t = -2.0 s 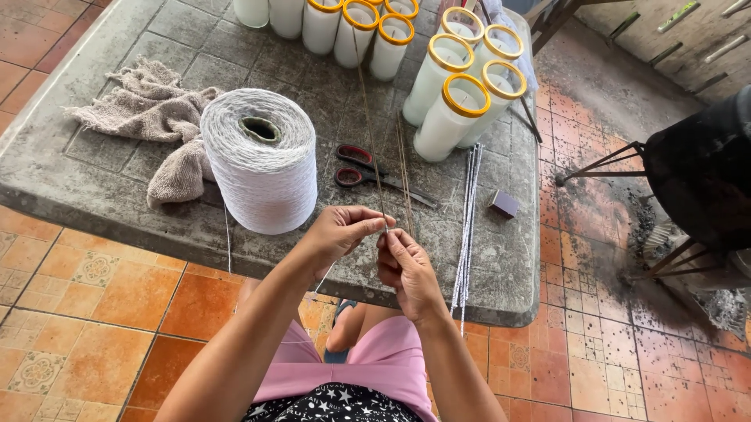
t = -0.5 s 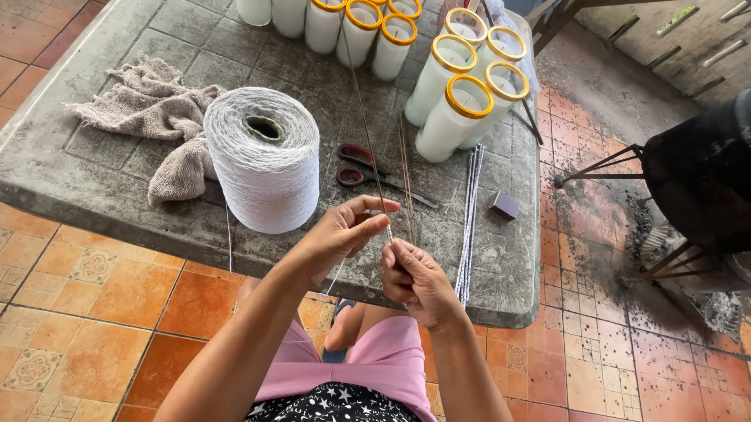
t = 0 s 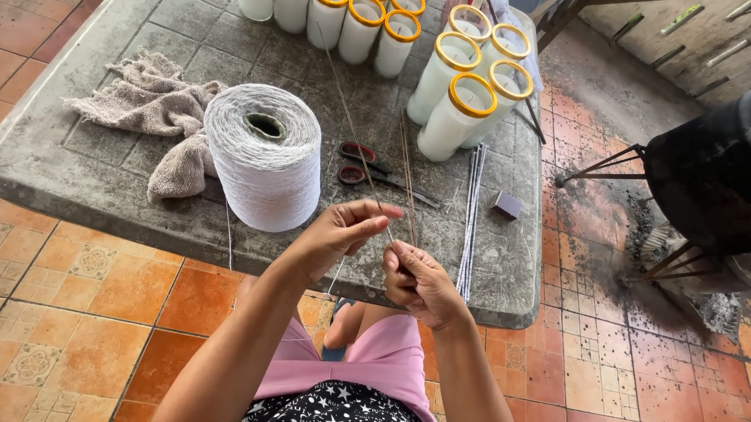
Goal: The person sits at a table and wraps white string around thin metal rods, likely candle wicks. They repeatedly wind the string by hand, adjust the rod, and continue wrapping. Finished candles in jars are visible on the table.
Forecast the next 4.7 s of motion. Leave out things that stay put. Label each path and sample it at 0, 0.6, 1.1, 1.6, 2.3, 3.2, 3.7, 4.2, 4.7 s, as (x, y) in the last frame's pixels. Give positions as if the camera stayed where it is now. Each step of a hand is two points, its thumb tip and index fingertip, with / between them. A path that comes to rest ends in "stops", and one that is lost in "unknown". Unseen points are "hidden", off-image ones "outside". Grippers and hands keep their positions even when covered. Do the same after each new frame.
thin rod partly wrapped in white string: (367, 173) (371, 174) (371, 173) (363, 175) (366, 180) (378, 190) (385, 188) (386, 193) (390, 203)
loose length of white string: (338, 272) (338, 270) (338, 272) (337, 272) (335, 273) (334, 292) (332, 289) (337, 299) (336, 295)
left hand: (387, 221)/(392, 217) (388, 222)/(398, 218) (389, 219)/(400, 216) (388, 219)/(393, 214) (388, 221)/(388, 218) (387, 220)/(392, 224) (390, 221)/(389, 223) (393, 231)/(393, 234) (397, 238)/(395, 238)
right hand: (400, 242)/(392, 266) (404, 241)/(394, 267) (404, 243)/(394, 269) (408, 244)/(398, 269) (403, 246)/(393, 274) (395, 236)/(397, 238) (392, 236)/(385, 234) (386, 238)/(392, 247) (381, 246)/(382, 251)

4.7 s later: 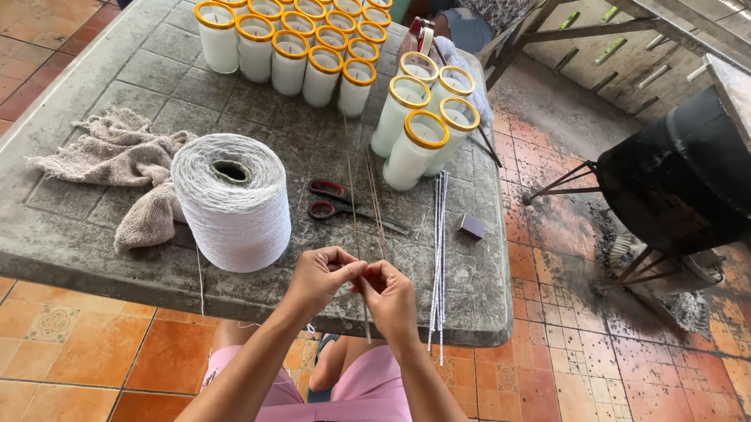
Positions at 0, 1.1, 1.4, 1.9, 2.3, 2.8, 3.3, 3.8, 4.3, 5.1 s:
thin rod partly wrapped in white string: (356, 232) (342, 226) (343, 231) (401, 204) hidden hidden hidden hidden hidden (328, 158)
loose length of white string: (309, 327) (312, 319) (312, 317) (357, 268) (356, 267) (290, 318) (293, 262) (305, 233) (265, 284) (223, 291)
left hand: (365, 265)/(364, 265) (358, 256)/(358, 255) (358, 260)/(356, 257) (336, 258)/(334, 253) (297, 275)/(316, 272) (295, 303)/(305, 293) (260, 286)/(265, 275) (264, 243)/(276, 234) (195, 234)/(194, 234) (154, 145)/(173, 138)
right hand: (350, 274)/(351, 279) (354, 270)/(358, 274) (364, 269)/(352, 274) (407, 248)/(396, 260) (474, 232)/(459, 242) (292, 322)/(298, 327) (358, 250)/(361, 254) (399, 229)/(391, 238) (374, 276)/(370, 283) (355, 242)/(355, 247)

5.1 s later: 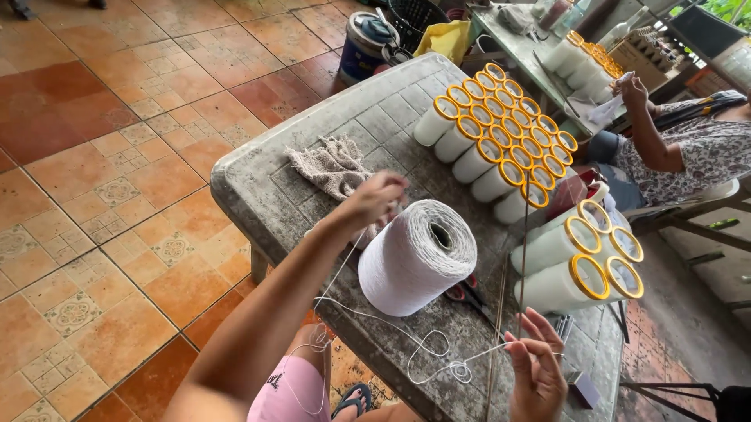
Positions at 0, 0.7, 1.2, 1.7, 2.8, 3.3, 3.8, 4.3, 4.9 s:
thin rod partly wrapped in white string: (523, 264) (555, 323) (678, 365) (493, 317) (488, 328) (500, 330) (494, 340) (491, 336) (481, 334)
loose length of white string: (381, 321) (423, 344) (431, 376) (359, 356) (357, 355) (367, 355) stops
left hand: (400, 189)/(405, 187) (369, 296)/(386, 288) (334, 384)/(368, 370) (493, 382)/(495, 363) (490, 366)/(487, 361) (500, 378)/(503, 377) (499, 378)/(498, 376) (499, 372)/(491, 376) (493, 362)/(478, 364)
right hand: (515, 347)/(509, 351) (547, 381)/(536, 388) (642, 419)/outside (502, 370)/(490, 380) (486, 375)/(471, 381) (489, 379)/(478, 384) (498, 387)/(482, 403) (493, 388)/(479, 406) (491, 391)/(476, 411)

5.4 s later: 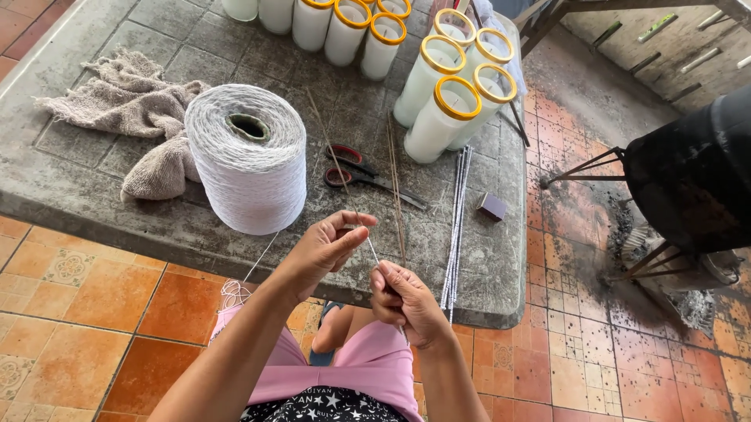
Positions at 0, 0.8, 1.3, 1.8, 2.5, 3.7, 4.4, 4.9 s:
thin rod partly wrapped in white string: (358, 216) (371, 219) (364, 228) (367, 228) (365, 226) (369, 232) (372, 238) (362, 223)
left hand: (368, 230)/(372, 230) (386, 247)/(377, 249) (385, 251)/(373, 253) (383, 245)/(372, 249) (374, 244)/(383, 246) (378, 247)/(370, 250) (374, 233)/(376, 235) (377, 238)/(372, 240)
right hand: (385, 262)/(379, 286) (369, 264)/(373, 269) (378, 260)/(369, 272) (382, 258)/(371, 277) (384, 261)/(376, 282) (382, 258)/(370, 272) unknown

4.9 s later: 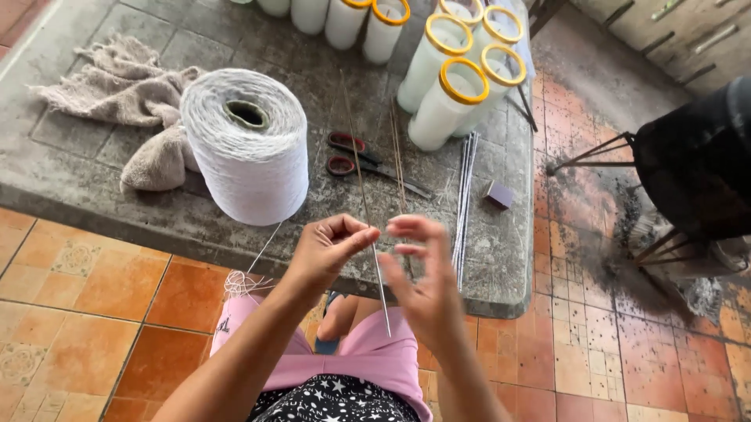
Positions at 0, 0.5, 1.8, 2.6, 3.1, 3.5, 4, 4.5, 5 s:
thin rod partly wrapped in white string: (366, 211) (371, 217) (369, 223) (370, 229) (376, 230) (380, 230) (379, 235) (388, 232) (384, 239)
left hand: (381, 227)/(376, 229) (373, 226)/(376, 226) (391, 241)/(378, 242) (384, 237)/(378, 237) (385, 243)/(367, 243) (386, 242)/(389, 245) (389, 250)/(391, 253) (388, 243)/(401, 238) (390, 243)/(389, 238)
right hand: (375, 262)/(389, 237) (379, 239)/(381, 242) (385, 246)/(373, 265) (390, 250)/(382, 276) (393, 257)/(388, 283) (397, 260)/(393, 288) (399, 262)/(394, 292) (402, 258)/(393, 280) (397, 262)/(390, 286)

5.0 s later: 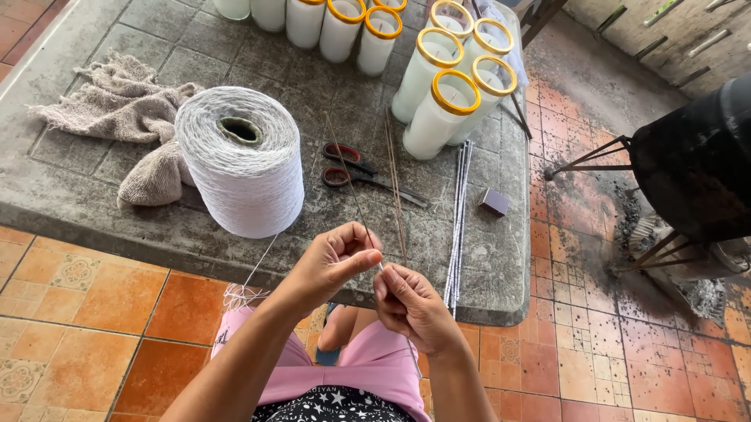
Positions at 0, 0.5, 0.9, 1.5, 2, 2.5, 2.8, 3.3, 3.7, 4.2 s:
left hand: (379, 253)/(379, 247) (379, 257)/(384, 248) (381, 258)/(365, 256) (377, 256)/(381, 257) (375, 252)/(369, 260) (370, 251)/(379, 256) (380, 260)/(390, 257) (381, 254)/(387, 253) (383, 253)/(386, 248) (383, 252)/(384, 246)
right hand: (387, 272)/(381, 295) (389, 275)/(386, 301) (388, 277)/(386, 303) (390, 276)/(390, 304) (389, 280)/(390, 307) (387, 281)/(386, 308) (383, 268)/(390, 274) (393, 264)/(376, 279) (391, 258)/(377, 274) (392, 255)/(377, 280)

